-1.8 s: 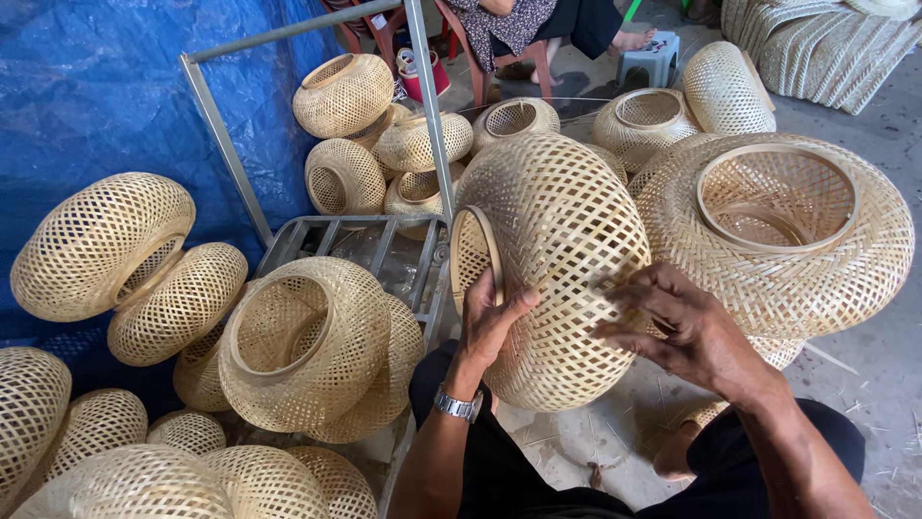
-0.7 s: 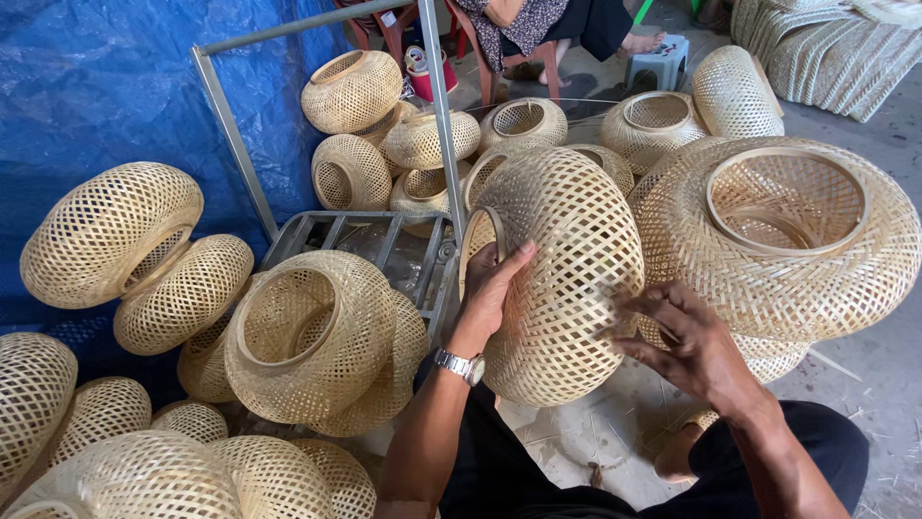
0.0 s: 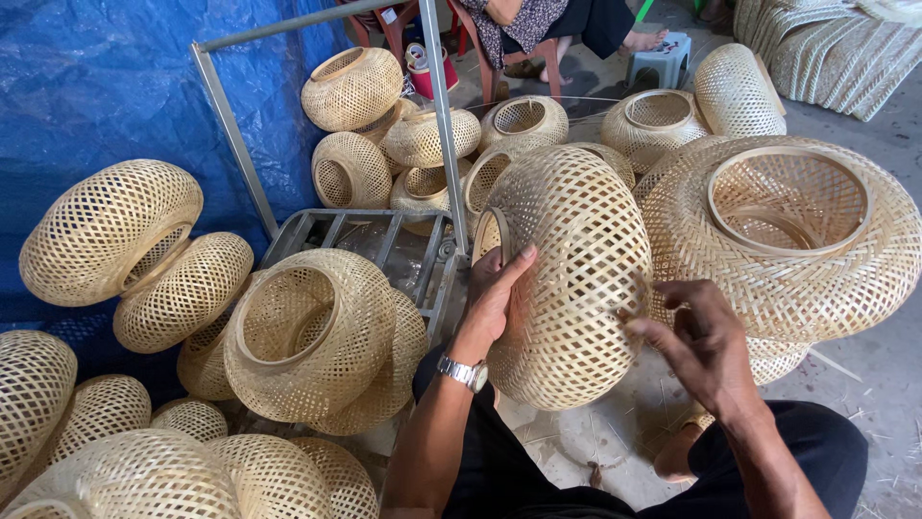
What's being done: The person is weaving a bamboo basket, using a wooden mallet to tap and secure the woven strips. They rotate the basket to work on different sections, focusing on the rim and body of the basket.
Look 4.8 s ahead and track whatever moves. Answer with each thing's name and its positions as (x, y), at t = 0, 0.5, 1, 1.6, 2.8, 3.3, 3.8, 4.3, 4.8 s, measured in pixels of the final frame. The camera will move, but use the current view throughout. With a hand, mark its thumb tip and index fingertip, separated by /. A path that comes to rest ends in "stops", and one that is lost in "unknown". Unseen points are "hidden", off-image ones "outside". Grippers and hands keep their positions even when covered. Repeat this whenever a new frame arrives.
round woven bamboo basket: (562, 275) (559, 254) (542, 228) (534, 227) (511, 220) (508, 239) (523, 247) (494, 237) (508, 248)
wooden-handled knife: hidden (688, 365) (632, 373) (683, 350) (698, 369) (675, 363) (698, 402) (667, 371) (678, 396)
left hand: (527, 252)/(531, 252) (523, 269)/(522, 253) (474, 201)/(492, 198) (525, 246)/(511, 213) (529, 285)/(495, 247) (531, 285)/(502, 256) (512, 285)/(492, 253) (536, 305)/(492, 267) (525, 300)/(495, 268)
right hand: (638, 324)/(652, 295) (640, 320)/(664, 279) (580, 365)/(626, 270) (619, 318)/(627, 287) (627, 321)/(658, 260) (621, 304)/(625, 270) (668, 317)/(659, 289) (604, 323)/(623, 264) (674, 305)/(662, 283)

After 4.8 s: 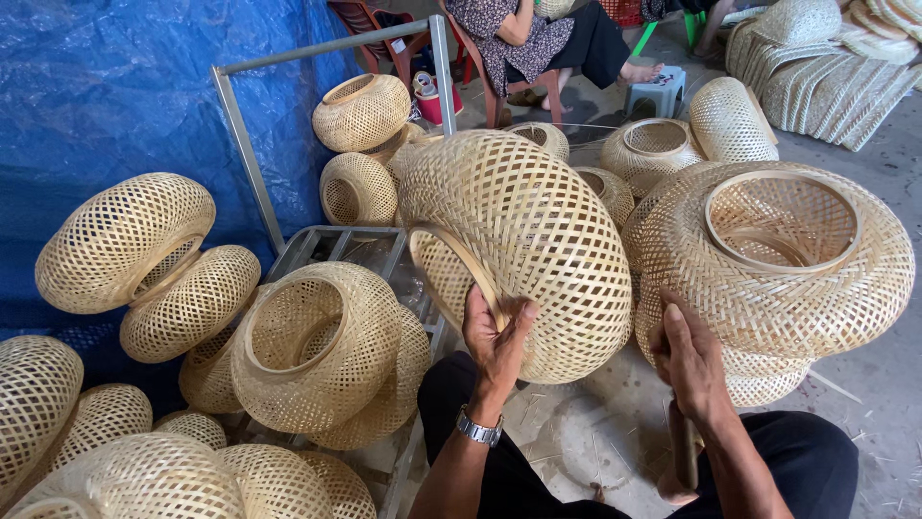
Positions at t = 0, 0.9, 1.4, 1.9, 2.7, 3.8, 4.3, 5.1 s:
round woven bamboo basket: (516, 255) (550, 248) (563, 236) (555, 235) (565, 273) (544, 218) (556, 232) (555, 242)
wooden-handled knife: (680, 401) (705, 406) (684, 362) (683, 381) (699, 336) (618, 440) (606, 404) (588, 411)
left hand: (532, 305)/(503, 275) (562, 242)/(550, 221) (546, 267)/(539, 246) (546, 292)/(536, 267) (552, 306)/(546, 280) (588, 361)/(556, 315) (494, 340)/(517, 299) (564, 294)/(561, 276)
right hand: (674, 311)/(663, 291) (677, 362)/(671, 351) (626, 327)/(666, 269) (642, 332)/(662, 295) (639, 334)/(628, 298) (612, 350)/(581, 364) (630, 328)/(603, 329) (609, 338)/(585, 345)

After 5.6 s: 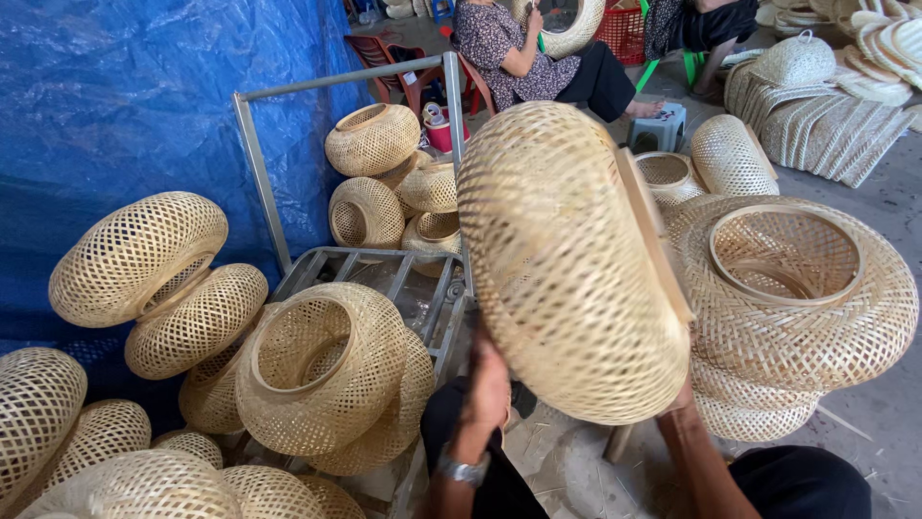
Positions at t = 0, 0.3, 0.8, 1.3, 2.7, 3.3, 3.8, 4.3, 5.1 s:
round woven bamboo basket: (575, 262) (558, 262) (515, 298) (510, 310) (447, 311) (451, 304) (452, 304) (437, 303) (443, 289)
wooden-handled knife: (622, 432) (687, 376) (648, 405) (643, 412) (646, 473) (595, 374) (605, 352) (610, 384) (636, 398)
left hand: (481, 350)/(491, 308) (400, 343)/(414, 324) (391, 385)/(405, 357) (390, 397)/(403, 370) (472, 271)/(473, 248) (456, 268)/(457, 242) (511, 304)/(507, 287) (473, 265)/(468, 249) (486, 290)/(483, 259)
right hand: (686, 330)/(644, 316) (692, 338)/(673, 310) (614, 388)/(639, 316) (607, 406)/(633, 326) (633, 419)/(614, 423) (558, 359)/(581, 292) (560, 338)/(586, 266) (576, 336)/(589, 305) (611, 330)/(600, 344)

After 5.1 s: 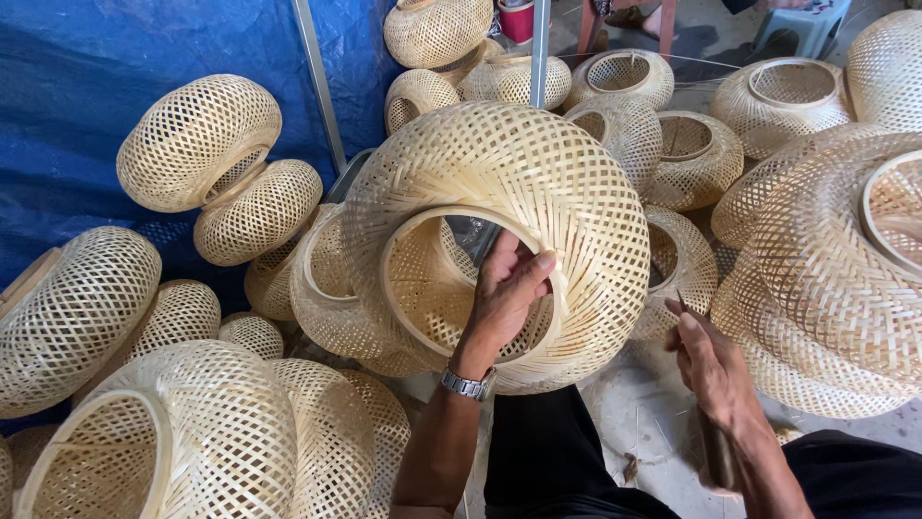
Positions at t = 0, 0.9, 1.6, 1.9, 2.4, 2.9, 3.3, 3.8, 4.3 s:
round woven bamboo basket: (496, 248) (482, 261) (480, 270) (481, 271) (467, 287) (464, 292) (472, 284) (483, 286) (489, 283)
wooden-handled knife: (703, 396) (686, 387) (700, 372) (693, 374) (653, 384) (651, 347) (663, 354) (663, 352) (664, 362)
left hand: (547, 258)/(547, 216) (533, 265)/(532, 224) (543, 292)/(541, 253) (545, 291)/(541, 252) (557, 294)/(557, 258) (558, 300)/(556, 262) (549, 303)/(550, 265) (542, 302)/(544, 260) (537, 303)/(540, 264)
right hand: (689, 316)/(669, 326) (635, 342)/(630, 307) (602, 326)/(616, 311) (600, 323)/(609, 295) (599, 311)/(610, 317) (603, 311)/(592, 310) (607, 304)/(599, 338) (591, 325)/(588, 303) (592, 328)/(591, 317)

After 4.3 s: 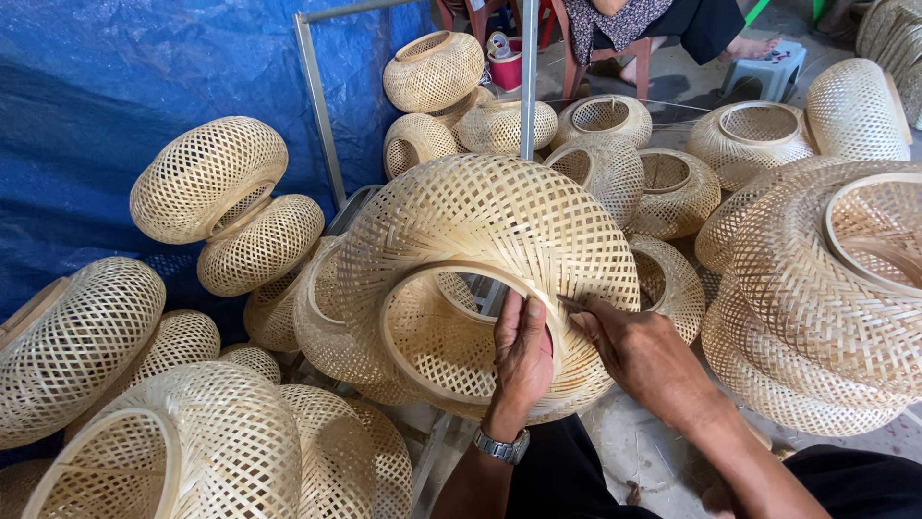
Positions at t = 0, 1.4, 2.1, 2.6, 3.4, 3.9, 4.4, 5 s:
round woven bamboo basket: (487, 287) (479, 288) (479, 291) (511, 289) (521, 277) (514, 269) (513, 276) (510, 281)
wooden-handled knife: (648, 353) (616, 403) (629, 408) (702, 357) (686, 413) (681, 432) (651, 410) (635, 402)
left hand: (532, 304)/(533, 269) (526, 305)/(542, 289) (532, 308)/(547, 291) (488, 290)/(498, 247) (576, 276)/(574, 247) (563, 263)/(564, 239) (574, 277)/(573, 252) (575, 282)/(573, 255)
right hand: (582, 325)/(581, 316) (572, 365)/(570, 305) (583, 383)/(575, 311) (631, 325)/(666, 240) (685, 341)/(647, 356) (679, 384)/(658, 369) (615, 349)/(624, 342) (608, 350)/(619, 343)

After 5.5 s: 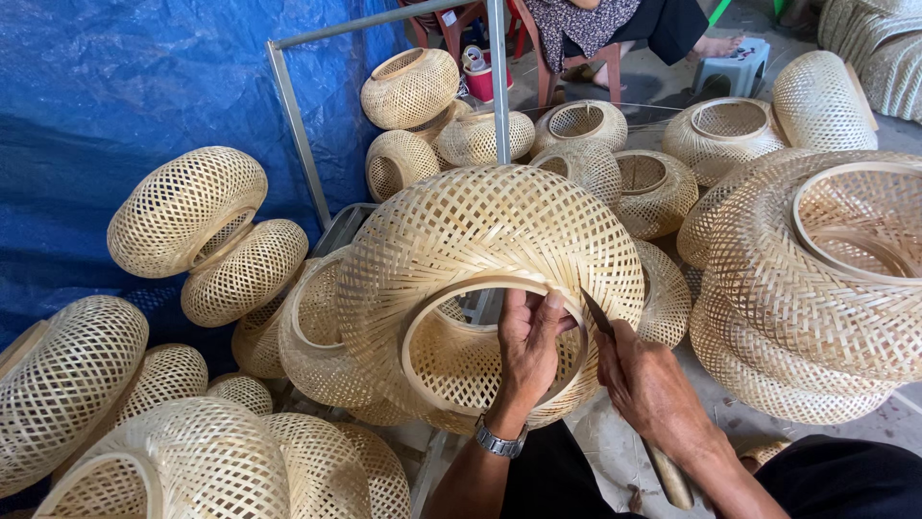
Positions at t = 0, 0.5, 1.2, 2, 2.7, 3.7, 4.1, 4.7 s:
round woven bamboo basket: (490, 297) (487, 303) (498, 297) (507, 298) (516, 295) (503, 291) stops
wooden-handled knife: (635, 399) (632, 406) (688, 337) (688, 398) (673, 409) (633, 405) (624, 398) (618, 389)
left hand: (552, 295)/(548, 265) (559, 299)/(556, 269) (559, 300)/(557, 263) (552, 304)/(546, 266) (564, 273)/(561, 260) (567, 262)/(560, 246) (569, 260)/(562, 245) (557, 256)/(552, 248)
right hand: (599, 343)/(609, 355) (599, 344)/(611, 344) (636, 317)/(606, 314) (618, 336)/(600, 353) (605, 355)/(591, 349) (594, 344)/(607, 341) (591, 333)/(601, 342) (586, 331)/(589, 342)

